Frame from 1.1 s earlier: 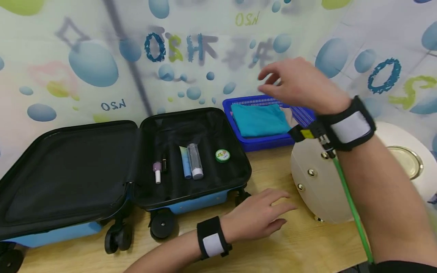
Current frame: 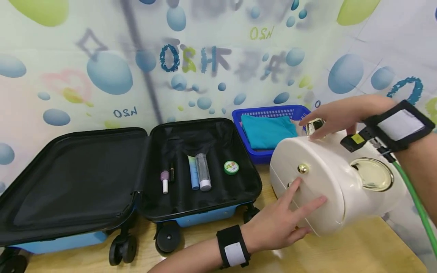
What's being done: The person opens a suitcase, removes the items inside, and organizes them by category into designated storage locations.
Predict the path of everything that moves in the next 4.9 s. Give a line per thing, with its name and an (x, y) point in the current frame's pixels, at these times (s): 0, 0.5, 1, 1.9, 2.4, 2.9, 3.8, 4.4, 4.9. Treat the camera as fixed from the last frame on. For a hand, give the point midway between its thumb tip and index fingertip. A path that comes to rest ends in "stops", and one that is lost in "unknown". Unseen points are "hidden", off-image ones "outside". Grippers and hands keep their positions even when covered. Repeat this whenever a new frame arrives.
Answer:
cream arched top drawer with gold knob: (304, 168) (304, 168) (303, 168) (301, 173) (291, 176) stops
small round green tin: (231, 168) (231, 168) (231, 168) (231, 168) (231, 168) (231, 168) (231, 168) (234, 171) (275, 140)
left hand: (322, 215) (301, 204) (309, 186) (300, 168) (275, 172) (270, 174) (232, 165) (244, 171) (289, 145)
right hand: (310, 133) (308, 131) (315, 137) (323, 141) (324, 141) stops

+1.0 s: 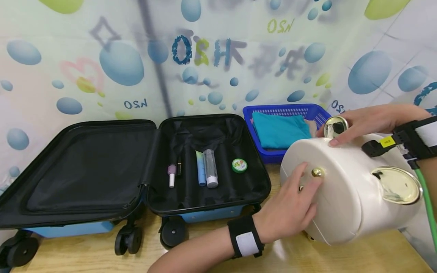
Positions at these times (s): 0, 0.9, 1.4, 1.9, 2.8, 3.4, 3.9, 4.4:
cream cosmetics organizer with gold ears: (350, 188) (361, 188) stops
cream arched top drawer with gold knob: (318, 173) (318, 178) (307, 182) stops
small round green tin: (239, 165) (239, 165) (239, 165) (239, 165) (239, 165) (243, 171) (291, 142) (319, 179)
left hand: (323, 192) (315, 172) (288, 175) (282, 176) (241, 163) (254, 170) (305, 148) (321, 180)
right hand: (332, 140) (341, 145) stops

